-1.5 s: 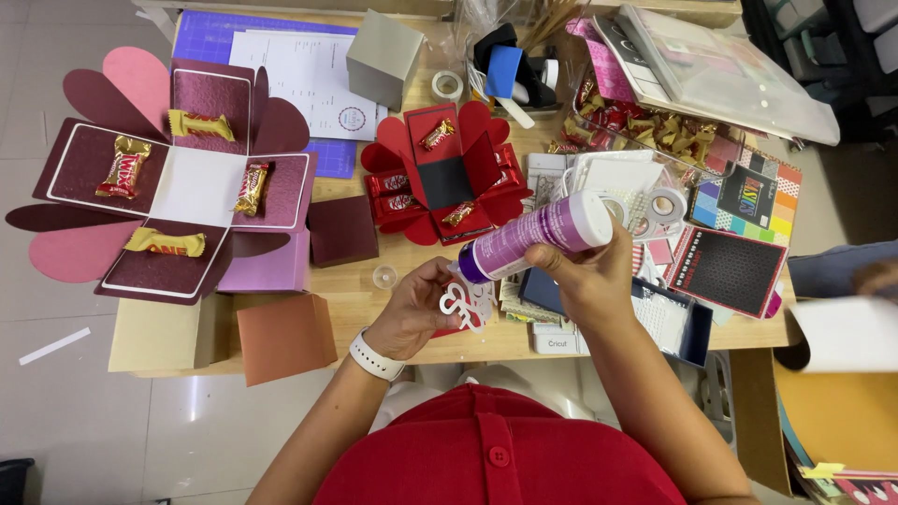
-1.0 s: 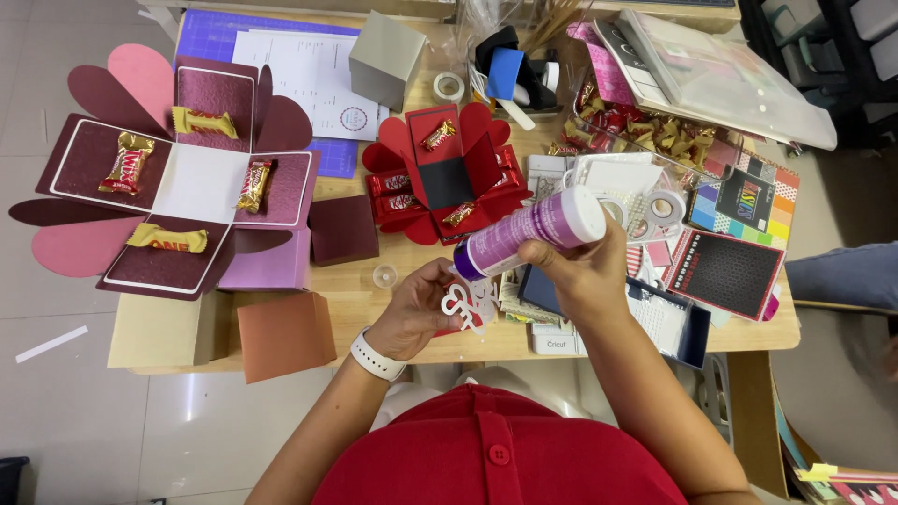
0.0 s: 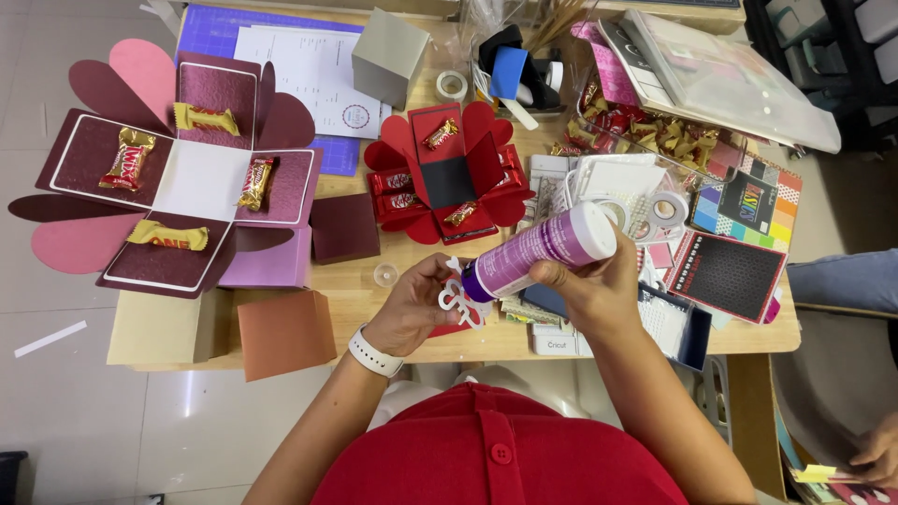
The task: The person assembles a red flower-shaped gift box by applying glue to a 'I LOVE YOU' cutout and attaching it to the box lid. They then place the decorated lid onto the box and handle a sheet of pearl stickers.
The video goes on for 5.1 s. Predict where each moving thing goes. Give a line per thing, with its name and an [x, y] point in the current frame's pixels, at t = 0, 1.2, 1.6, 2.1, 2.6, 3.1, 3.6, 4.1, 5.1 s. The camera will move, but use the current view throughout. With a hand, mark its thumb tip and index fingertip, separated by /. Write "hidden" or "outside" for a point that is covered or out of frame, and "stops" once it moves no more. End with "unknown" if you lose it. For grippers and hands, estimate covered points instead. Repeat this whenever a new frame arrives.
purple glue bottle: [537, 252] [520, 264] [542, 250] [532, 266] [530, 269] [530, 279] [537, 275] [549, 282] [539, 260]
'I LOVE YOU' cutout: [457, 299] [451, 293] [453, 294] [448, 286] [447, 281] [449, 275] [450, 276] [454, 276] [450, 285]
left hand: [466, 318]/[459, 272] [461, 319]/[456, 275] [460, 315]/[455, 270] [451, 311]/[449, 269] [452, 307]/[450, 265] stops
right hand: [525, 268]/[549, 231] [492, 288]/[519, 241] [522, 269]/[545, 227] [521, 284]/[545, 246] [506, 291]/[532, 248] [505, 303]/[533, 259] [517, 296]/[542, 258] [526, 304]/[550, 266] [529, 276]/[556, 247]

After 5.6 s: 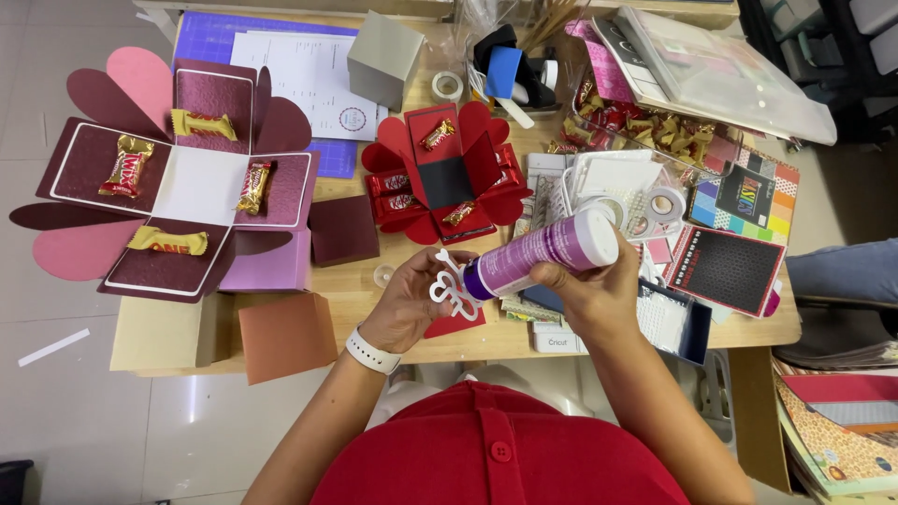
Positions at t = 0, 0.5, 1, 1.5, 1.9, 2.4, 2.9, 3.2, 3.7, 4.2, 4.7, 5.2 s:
purple glue bottle: [539, 254] [600, 185] [423, 240] [394, 248] [387, 259] [381, 268] stops
'I LOVE YOU' cutout: [452, 286] [415, 290] [352, 322] [336, 334] [362, 317] [410, 303] [457, 293] [450, 302] stops
left hand: [454, 306]/[450, 265] [397, 307]/[410, 268] [332, 333]/[348, 300] [319, 345]/[331, 311] [368, 328]/[353, 296] [431, 317]/[397, 274] [431, 324]/[414, 298] [431, 326]/[419, 309] [435, 323]/[422, 307] [437, 321]/[424, 306] [438, 325]/[431, 309] [438, 327]/[435, 312]
right hand: [528, 268]/[554, 239] [630, 168]/[602, 180] [407, 243]/[430, 227] [373, 257]/[397, 237] [375, 277]/[379, 236] [432, 313]/[435, 309] [481, 276]/[479, 276] [468, 280]/[469, 282] stops

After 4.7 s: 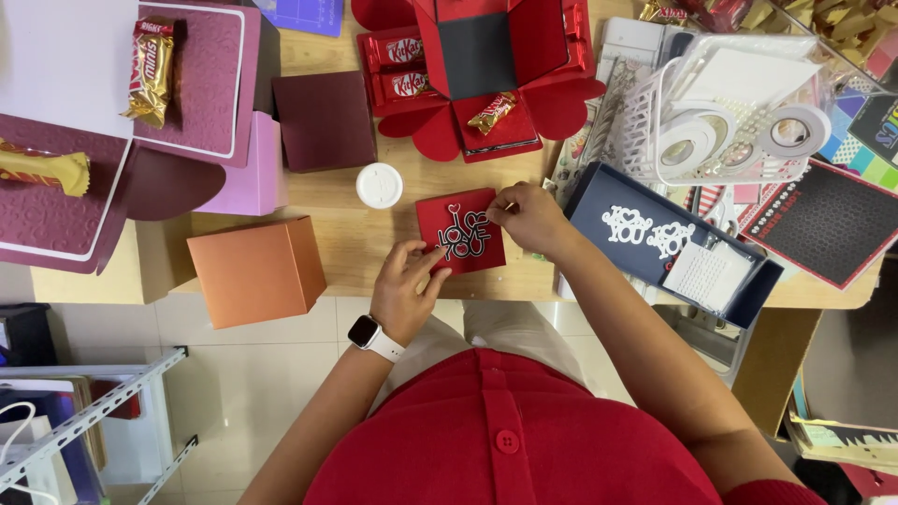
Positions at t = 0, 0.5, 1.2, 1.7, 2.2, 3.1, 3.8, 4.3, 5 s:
left hand: [450, 269]/[443, 250] [449, 270]/[447, 252] [449, 271]/[449, 252] [450, 271]/[449, 252] [473, 281]/[465, 222] [475, 280]/[479, 242] [534, 272]/[542, 206] [519, 262]/[523, 201] [507, 254]/[497, 190]
right hand: [494, 212]/[491, 212] [494, 212]/[492, 212] [497, 225]/[496, 203] [482, 250]/[485, 214] [485, 251]/[486, 215] [494, 276]/[499, 228] [579, 300]/[590, 274] [595, 297]/[606, 268] [603, 288]/[610, 256]

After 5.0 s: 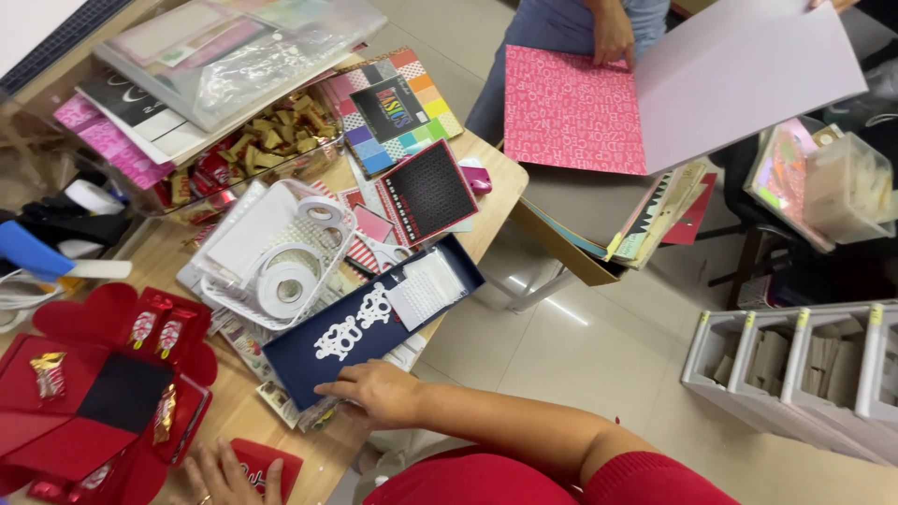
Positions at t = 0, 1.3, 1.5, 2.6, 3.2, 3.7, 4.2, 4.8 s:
'I LOVE YOU' cutout: [254, 474] [235, 501] [235, 501] [158, 336] [258, 227] [265, 226] stops
red square box lid: [262, 470] [262, 470] [257, 479] [174, 322] [254, 226] [261, 227] stops
left hand: [280, 460]/[220, 440] outside outside outside [245, 492]/[244, 485] [218, 448]/[213, 447] [284, 414]/[276, 411] [308, 394]/[290, 388]
right hand: [341, 406]/[318, 387] [303, 421]/[302, 423] [286, 494]/[218, 484] [227, 373]/[112, 319] [302, 260]/[232, 202] [403, 349]/[362, 301] [488, 259]/[492, 247] [471, 260]/[482, 273]

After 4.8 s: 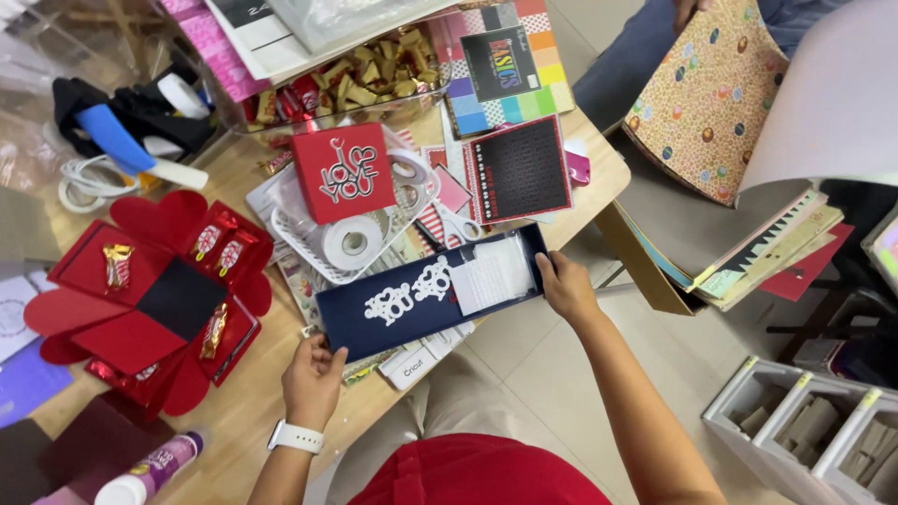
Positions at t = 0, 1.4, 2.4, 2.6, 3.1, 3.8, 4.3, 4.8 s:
navy blue rectangular tray: [432, 295] [597, 478] outside outside outside [257, 40] stops
red flower-shaped gift box: [181, 297] [181, 297] [181, 297] [181, 297] [181, 297] [181, 297] [167, 309] [179, 308]
left hand: [341, 351]/[325, 340] [424, 483]/[431, 472] [347, 315]/[353, 312] [343, 309]/[350, 296] [350, 333]/[367, 332] [275, 379]/[280, 377] [160, 401]/[185, 396] [222, 389]/[201, 386]
right hand: [540, 258]/[546, 274] outside [488, 98]/[502, 95] [378, 69]/[395, 62] [278, 59]/[305, 69] [409, 171]/[418, 163] [316, 401]/[301, 386] [322, 382]/[315, 363]

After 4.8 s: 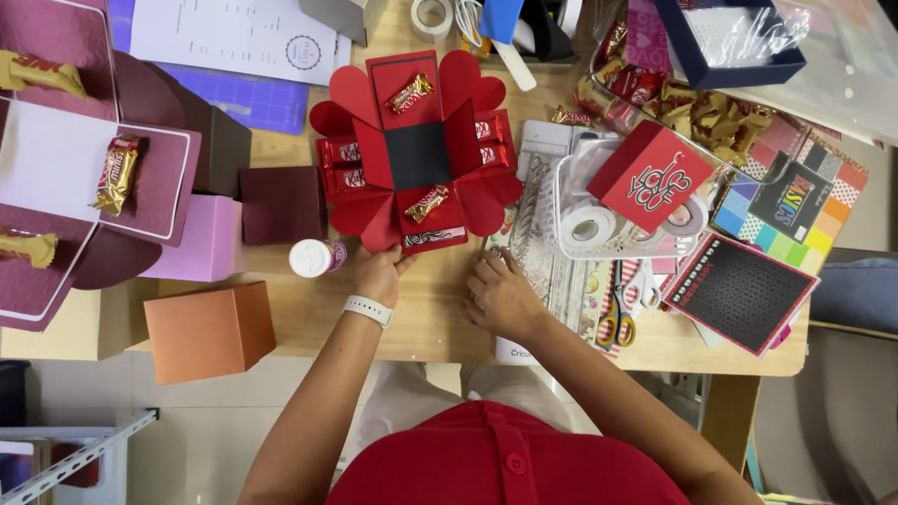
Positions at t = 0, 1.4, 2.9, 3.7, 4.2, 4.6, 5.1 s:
'I LOVE YOU' cutout: [659, 184] [659, 184] [659, 184] [671, 190] [603, 185] [621, 217] [612, 223]
red square box lid: [651, 177] [651, 177] [651, 177] [664, 186] [596, 184] [619, 215] [609, 220]
red flower-shaped gift box: [417, 154] [416, 165] [441, 165] stops
left hand: [402, 240]/[388, 224] [407, 254]/[389, 243] [464, 284]/[464, 259] [628, 212]/[721, 150] [608, 231]/[618, 138] [620, 265]/[633, 171] [615, 256]/[608, 185]
right hand: [466, 302]/[473, 284] [477, 225]/[447, 179] [565, 338]/[552, 322] [667, 353]/[665, 343] [690, 332]/[685, 320] [713, 280]/[708, 270] [669, 212]/[679, 200]

